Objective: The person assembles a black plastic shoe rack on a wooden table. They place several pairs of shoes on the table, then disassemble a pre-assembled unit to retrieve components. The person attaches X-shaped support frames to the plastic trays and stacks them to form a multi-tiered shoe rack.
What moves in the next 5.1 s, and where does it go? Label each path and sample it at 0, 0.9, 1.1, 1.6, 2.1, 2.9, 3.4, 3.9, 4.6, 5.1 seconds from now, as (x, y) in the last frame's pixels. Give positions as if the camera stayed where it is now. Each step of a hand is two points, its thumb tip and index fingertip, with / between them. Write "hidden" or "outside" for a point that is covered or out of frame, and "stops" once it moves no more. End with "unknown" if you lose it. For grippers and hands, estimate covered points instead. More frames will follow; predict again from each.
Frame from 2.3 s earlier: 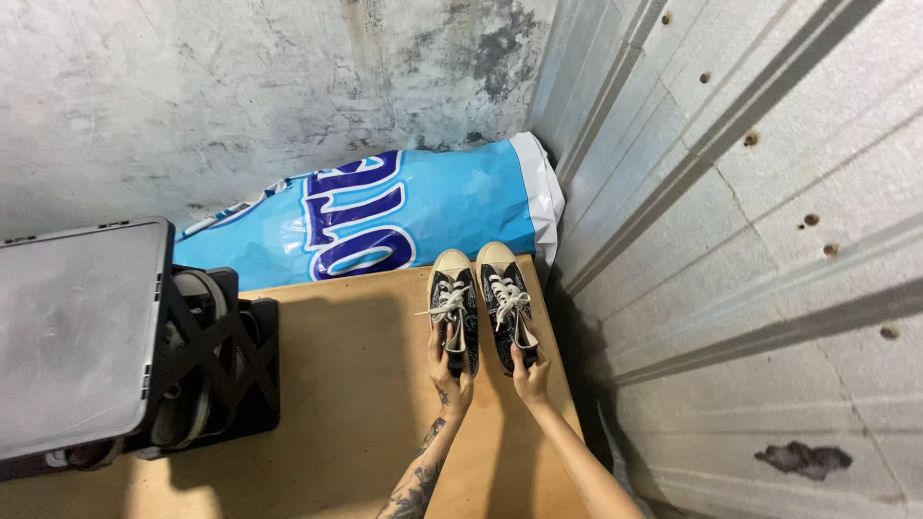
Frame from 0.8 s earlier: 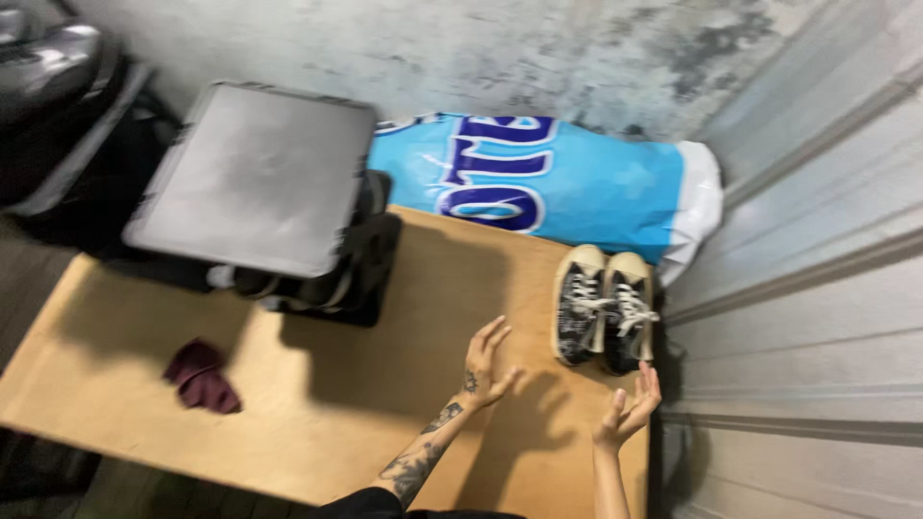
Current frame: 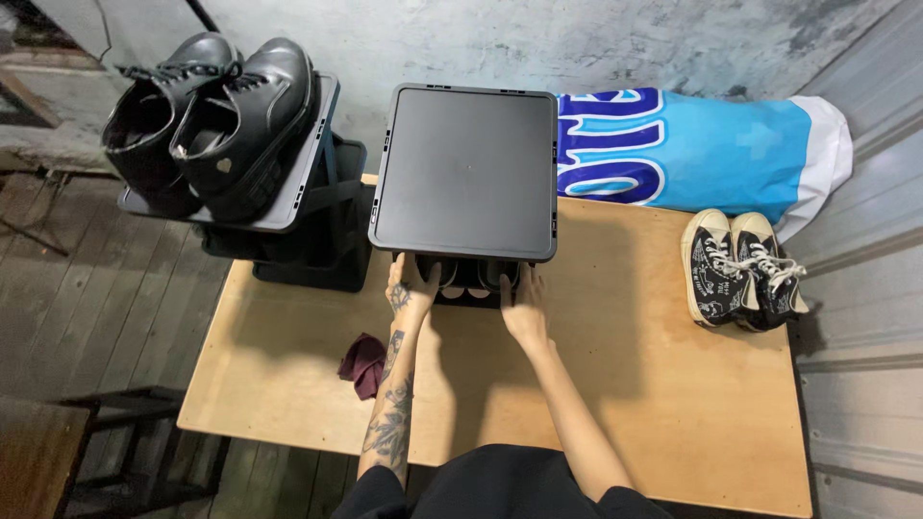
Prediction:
black sneaker with white toe: (437, 275) (442, 272) (445, 286) (501, 353) (621, 291) (616, 257) (615, 256) (622, 246) stops
black sneaker with white toe: (493, 277) (488, 275) (494, 286) (560, 343) (675, 292) (662, 265) (668, 262) (667, 253) stops
left hand: (435, 262)/(416, 247) (432, 268)/(422, 247) (438, 304)/(422, 278) (513, 422)/(483, 389) (619, 339)/(599, 316) (608, 293)/(594, 275) (607, 292)/(593, 275) (576, 310)/(574, 315) (452, 259)/(443, 248) (440, 265)/(433, 256)
right hand: (505, 277)/(525, 255) (494, 279)/(505, 256) (501, 313)/(514, 281) (579, 419)/(585, 372) (677, 355)/(693, 325) (664, 312)/(682, 288) (670, 310)/(688, 285) (630, 295)/(626, 284) (491, 270)/(500, 256) (486, 280)/(498, 260)

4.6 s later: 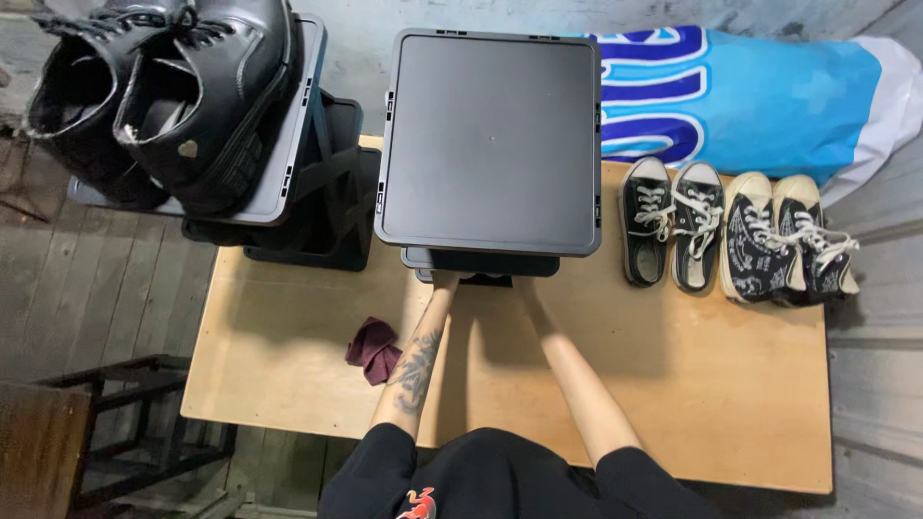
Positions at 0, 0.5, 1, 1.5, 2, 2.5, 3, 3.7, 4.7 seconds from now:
black heeled sandal with pink insole: hidden (457, 278) (473, 326) (582, 347) (723, 380) (756, 384) (754, 383) (767, 383) (767, 383)
black heeled sandal with pink insole: hidden (485, 281) (518, 336) (657, 376) (840, 421) (871, 417) (873, 415) (888, 422) (814, 415)
maroon cloth: (374, 350) (374, 350) (374, 350) (374, 350) (374, 350) (374, 350) (374, 350) (374, 350) (397, 367)
left hand: (461, 243)/(451, 231) (448, 250)/(440, 240) (460, 336)/(460, 316) (554, 367)/(551, 346) (686, 392)/(677, 376) (719, 396)/(706, 376) (715, 394)/(702, 375) (717, 396)/(706, 372) (393, 371)/(385, 352)
right hand: (504, 255)/(513, 238) (500, 266)/(511, 242) (526, 360)/(537, 328) (636, 403)/(650, 372) (784, 444)/(791, 415) (811, 436)/(815, 408) (814, 432)/(819, 407) (841, 438)/(860, 424) (537, 278)/(528, 265)

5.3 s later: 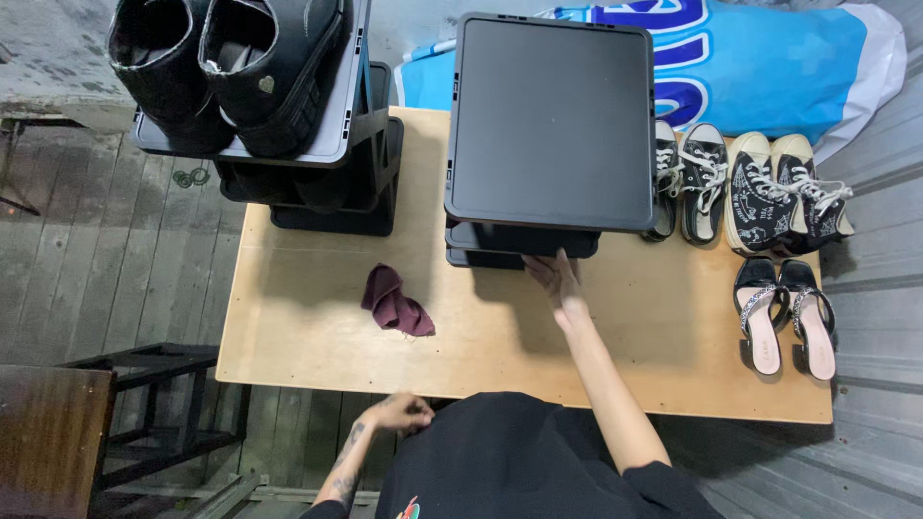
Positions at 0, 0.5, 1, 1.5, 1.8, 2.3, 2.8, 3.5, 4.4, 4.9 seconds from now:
black plastic shoe rack with X-shaped supports: (526, 202) (526, 202) (526, 202) (544, 204) (556, 230) (578, 258) (578, 272) (577, 281) (562, 260) (551, 255)
square black plastic tray: (552, 123) (552, 123) (552, 123) (569, 136) (598, 177) (623, 224) (616, 248) (618, 259) (577, 234) (564, 240)
left hand: (431, 422)/(431, 419) (433, 437)/(428, 432) (383, 440)/(366, 438) (428, 187)/(441, 196) (464, 169)/(477, 165) (504, 199)/(529, 214) (498, 202)/(524, 215) (500, 227)/(510, 229) (499, 174)/(498, 172) (727, 192)/(725, 170)
right hand: (561, 252)/(554, 240) (578, 436)/(579, 437) (569, 357)/(565, 350) (546, 217)/(539, 203) (639, 249)/(627, 232) (623, 394)/(587, 346) (493, 189)/(504, 188) (515, 231)/(514, 202) (702, 205)/(693, 192) (677, 216)/(652, 203)

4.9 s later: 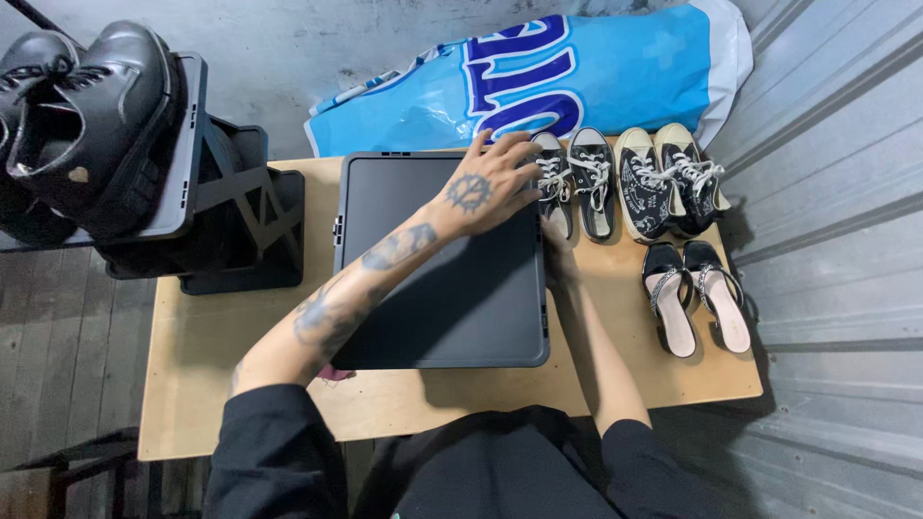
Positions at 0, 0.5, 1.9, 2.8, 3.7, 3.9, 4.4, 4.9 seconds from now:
black plastic shoe rack with X-shaped supports: (444, 274) (428, 280) (441, 276) (437, 283) (455, 278) (463, 282) (473, 286) (476, 289)
square black plastic tray: (440, 259) (421, 266) (437, 261) (447, 238) (488, 245) (495, 250) (507, 259) (509, 264)
left hand: (539, 197)/(536, 176) (531, 179)/(512, 186) (409, 159)/(399, 150) (301, 284)/(303, 269) (342, 223)/(368, 226) (349, 223)/(374, 232) (350, 230)/(379, 240) (355, 239)/(381, 242)
right hand: (545, 219)/(523, 210) (522, 209)/(501, 210) (566, 225)/(552, 231) (524, 215)/(517, 194) (294, 203)/(304, 180) (292, 196)/(322, 186) (303, 189)/(346, 196) (303, 198)/(340, 207)

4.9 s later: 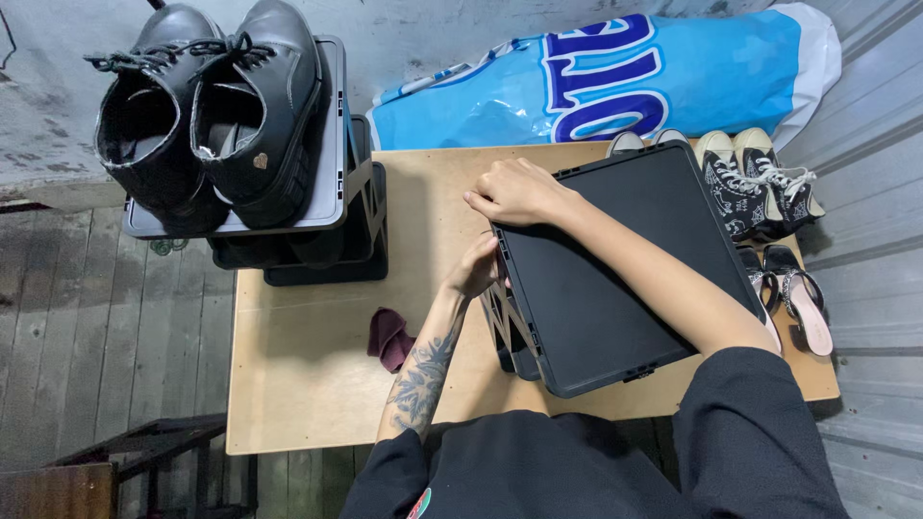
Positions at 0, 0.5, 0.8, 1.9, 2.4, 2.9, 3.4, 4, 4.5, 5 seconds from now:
square black plastic tray: (626, 267) (622, 269) (623, 268) (623, 262) (624, 262) (623, 264) (627, 261) (613, 242) (599, 237) (622, 237)
left hand: (492, 239)/(513, 242) (493, 237)/(508, 247) (490, 238)/(506, 252) (504, 299)/(508, 288) (526, 327)/(528, 314) (523, 329)/(528, 313) (525, 336)/(529, 318) (534, 311)/(531, 301) (531, 313)/(519, 307) (527, 345)/(533, 354)
right hand: (469, 197)/(498, 207) (472, 192)/(503, 203) (473, 193)/(502, 203) (473, 191)/(508, 199) (473, 190)/(507, 200) (474, 188)/(507, 196) (478, 185)/(512, 197) (527, 227)/(542, 210) (536, 359)/(540, 343) (642, 358)/(625, 330)

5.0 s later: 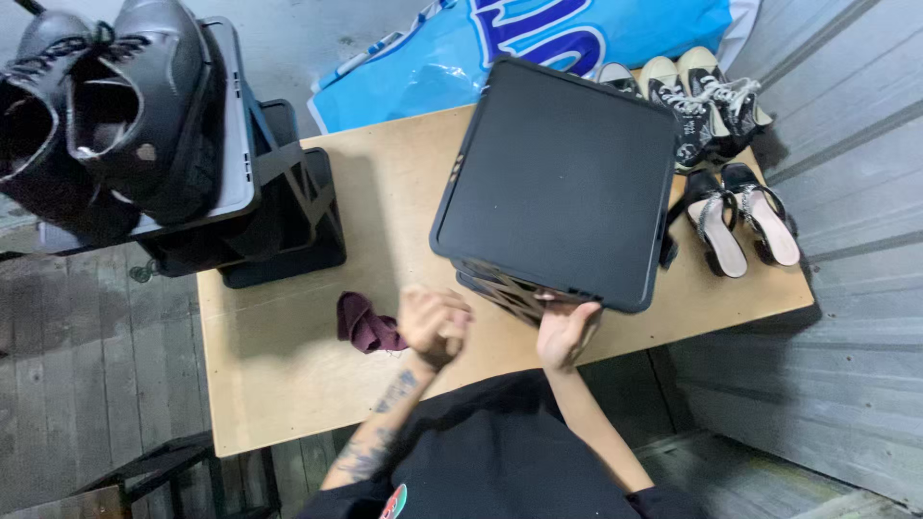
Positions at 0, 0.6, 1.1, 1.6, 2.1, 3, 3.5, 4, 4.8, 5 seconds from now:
black plastic shoe rack with X-shaped supports: (541, 238) (444, 251) (431, 254) (444, 252) (446, 281) (446, 281) (446, 281) (446, 281) (445, 269) (458, 253)
square black plastic tray: (558, 185) (445, 232) (428, 228) (444, 228) (420, 277) (263, 421) (308, 375) (308, 371) (292, 375) (292, 375)
maroon cloth: (368, 326) (368, 326) (368, 326) (368, 326) (358, 335) (339, 352) (395, 377) (564, 347) (627, 283) (627, 283)
left hand: (462, 307)/(470, 316) (623, 182)/(610, 148) (593, 156)/(568, 160) (600, 138)/(571, 145) (521, 181)/(514, 127) (165, 453)/(168, 437) (224, 390)/(221, 384) (234, 384)/(229, 383) (384, 311)/(361, 291) (385, 274)/(367, 254)
right hand: (592, 304)/(575, 279) (582, 220)/(555, 217) (563, 213)/(542, 221) (627, 242)/(595, 228) (538, 296)/(579, 228) (365, 382)/(356, 365) (424, 392)/(420, 386) (584, 343)/(577, 351) (548, 279)/(552, 226) (528, 297)/(529, 279)

